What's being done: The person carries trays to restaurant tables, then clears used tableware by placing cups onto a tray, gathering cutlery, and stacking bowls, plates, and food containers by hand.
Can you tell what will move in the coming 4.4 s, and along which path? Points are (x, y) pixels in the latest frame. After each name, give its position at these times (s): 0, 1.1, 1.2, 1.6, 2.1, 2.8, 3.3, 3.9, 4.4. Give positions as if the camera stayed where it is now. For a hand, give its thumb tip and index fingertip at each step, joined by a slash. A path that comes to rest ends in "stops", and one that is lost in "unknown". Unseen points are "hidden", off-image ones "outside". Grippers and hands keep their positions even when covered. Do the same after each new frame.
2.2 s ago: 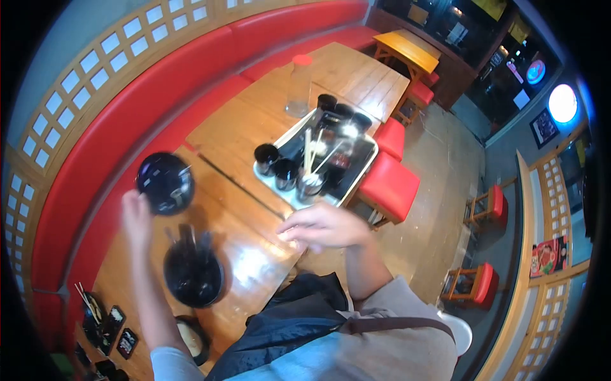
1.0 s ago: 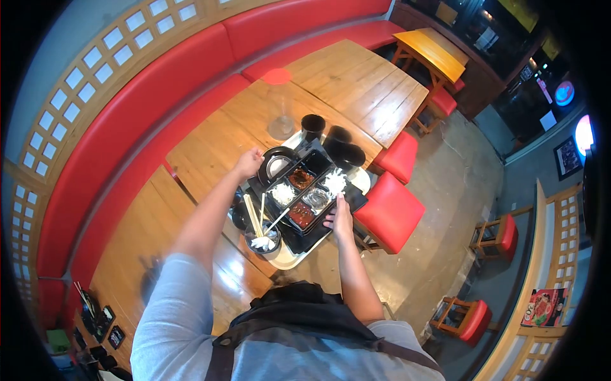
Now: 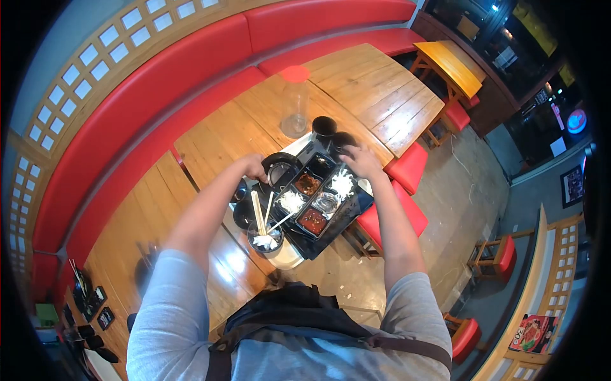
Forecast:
black divided dish with red sauce: (105, 317) (105, 317) (105, 317) (104, 317) (115, 331) (106, 338) hidden hidden hidden
black divided dish with white scraps: (96, 300) (96, 300) (96, 300) (96, 300) (96, 300) (96, 325) (108, 339) hidden hidden
black divided dish with green scraps: hidden (87, 313) (87, 313) (87, 313) (87, 313) (87, 311) (86, 316) (106, 338) (110, 336)
left hand: (268, 182)/(268, 174) (138, 373)/(133, 374) (126, 368)/(122, 370) (103, 328)/(92, 316) (113, 339)/(103, 324) (91, 317)/(85, 308) (90, 323)/(83, 311) (109, 345)/(100, 330) (99, 341)/(99, 336)
right hand: (343, 158)/(346, 148) (229, 245)/(231, 243) (205, 264)/(208, 262) (184, 331)/(190, 330) (107, 327)/(111, 325) (101, 328)/(93, 316) (116, 341)/(104, 328) (110, 341)/(101, 327) (103, 324)/(111, 316)

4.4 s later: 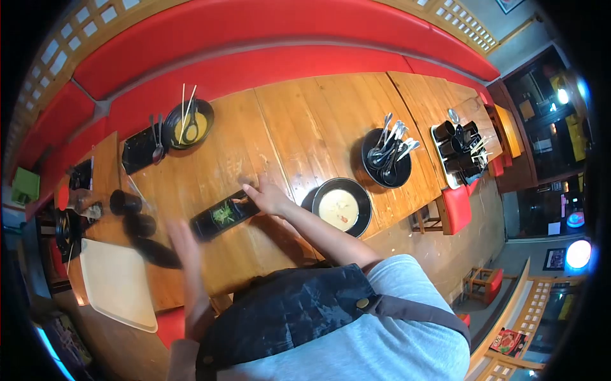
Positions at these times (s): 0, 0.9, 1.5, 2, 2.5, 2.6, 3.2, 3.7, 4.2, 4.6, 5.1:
black rectangular plate: (143, 149) (143, 149) (138, 150) (147, 147) (190, 115) (245, 124) (296, 159) (291, 161) stops
metal spoon and fork: (157, 140) (157, 140) (135, 128) (142, 126) (186, 78) (235, 94) (288, 127) (243, 121) (431, 203) (469, 240) (453, 225)
pair of wooden chopsticks: (186, 112) (186, 112) (186, 112) (186, 112) (186, 112) (186, 112) (190, 96) (179, 104) (374, 72) (493, 155) (487, 151)
left hand: (187, 222)/(177, 216) (154, 166)/(154, 164) (166, 223)/(165, 212) (167, 207)/(166, 200) (172, 181)/(177, 176) (178, 166)/(177, 160) (197, 91)/(189, 97) (179, 88)/(180, 88) (362, 53)/(359, 49) (504, 150)/(502, 146) (487, 146)/(489, 132)
right hand: (244, 187)/(256, 182) (157, 132)/(154, 134) (139, 131)/(139, 127) (142, 126)/(146, 121) (189, 83)/(199, 77) (242, 92)/(251, 90) (293, 133)/(295, 127) (250, 130)/(257, 123) (425, 211)/(424, 213) (465, 241)/(461, 245) (453, 232)/(452, 231)

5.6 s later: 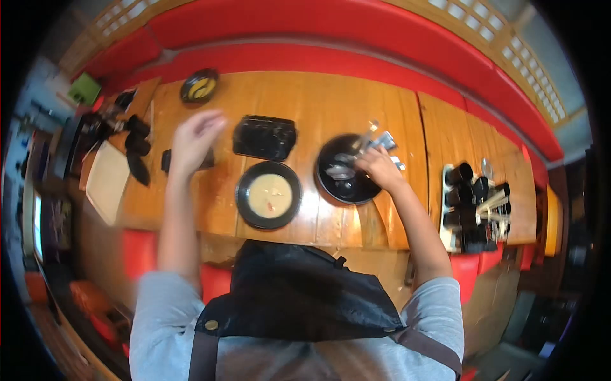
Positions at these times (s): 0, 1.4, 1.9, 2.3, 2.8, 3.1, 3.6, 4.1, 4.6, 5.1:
black divided dish with red sauce: hidden hidden hidden (172, 149) (172, 149) (172, 149) (213, 140) (245, 140) (248, 142) (251, 144)
black divided dish with green scraps: (187, 160) (192, 159) (184, 154) (238, 124) (260, 119) stops
left hand: (224, 126)/(222, 117) (156, 152)/(176, 156) (154, 144)/(166, 153) (203, 105)/(216, 118) (223, 98)/(230, 112) (159, 143)/(167, 152) (189, 127)/(202, 138) (219, 129)/(224, 141) (108, 142)/(105, 133) (113, 133)/(118, 117)
right hand: (364, 169)/(360, 167) (206, 135)/(210, 148) (198, 130)/(197, 140) (263, 109)/(260, 121) (288, 106)/(289, 118) (215, 130)/(227, 142) (252, 136)/(263, 150) (276, 131)/(285, 148) (148, 132)/(156, 127) (137, 159)/(144, 154)

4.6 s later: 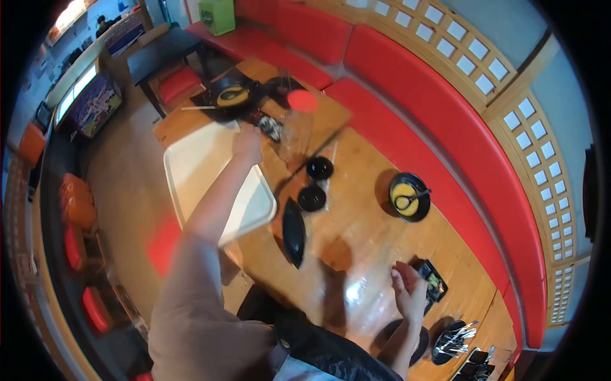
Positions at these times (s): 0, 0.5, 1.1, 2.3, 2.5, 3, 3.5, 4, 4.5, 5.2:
black divided dish with shredded scraps: (267, 126) (275, 122) (302, 54) (429, 298) (417, 286) stops
black rectangular plate: (283, 90) (283, 90) (283, 90) (283, 90) (283, 90) (283, 90) (283, 90) (283, 90) (288, 101) (385, 103)
metal spoon and fork: (284, 83) (284, 83) (284, 83) (284, 83) (284, 83) (284, 83) (279, 77) (283, 89) (297, 100) (406, 77)
left hand: (261, 150)/(263, 133) (262, 130)/(280, 115) (285, 65)/(309, 42) (426, 298)/(438, 290) (386, 298)/(386, 296) (216, 173)/(218, 170) (191, 180)/(186, 179) (200, 176)/(197, 175) (201, 182)/(199, 181) (223, 155)/(225, 152)
right hand: (396, 273)/(399, 266) (351, 279)/(359, 275) (412, 319)/(416, 317) (446, 323)/(447, 317) (429, 266)/(429, 260) (315, 96)/(314, 95) (280, 87)/(280, 84) (285, 90)/(303, 87) (292, 91)/(303, 81) (401, 87)/(407, 88)

